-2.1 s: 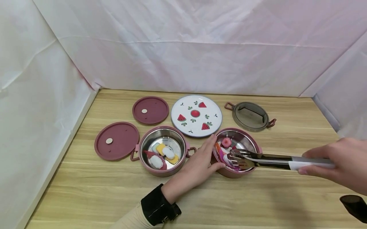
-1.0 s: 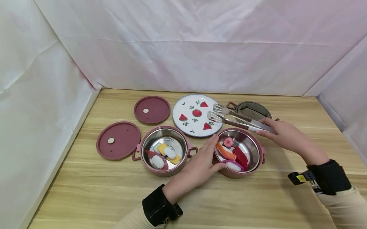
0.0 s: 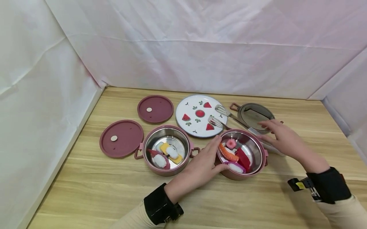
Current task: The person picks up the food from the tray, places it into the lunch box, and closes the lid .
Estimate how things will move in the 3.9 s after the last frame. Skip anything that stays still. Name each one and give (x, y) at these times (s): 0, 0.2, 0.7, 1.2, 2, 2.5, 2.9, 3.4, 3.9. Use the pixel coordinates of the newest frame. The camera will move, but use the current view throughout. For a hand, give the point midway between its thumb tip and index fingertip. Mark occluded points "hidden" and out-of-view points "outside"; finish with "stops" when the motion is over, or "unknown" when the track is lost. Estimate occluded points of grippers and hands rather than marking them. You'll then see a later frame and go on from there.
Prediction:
round maroon lid with white valve: (122, 139) (122, 139) (122, 139) (122, 139) (122, 139) (122, 139) (121, 139) (131, 126) hidden
right hand: (258, 132) (252, 134) (240, 155) stops

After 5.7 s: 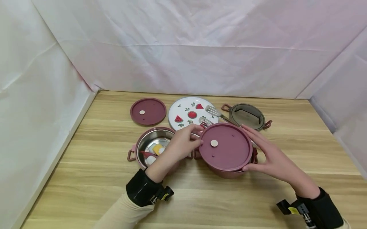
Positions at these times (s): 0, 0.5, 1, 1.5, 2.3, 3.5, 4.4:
round maroon lid with white valve: (226, 147) (233, 151) stops
left hand: (204, 136) (216, 147) (217, 148) (217, 148) (227, 142) unknown
right hand: (242, 150) (250, 154) (249, 155) (248, 154) (232, 140) (225, 143) unknown

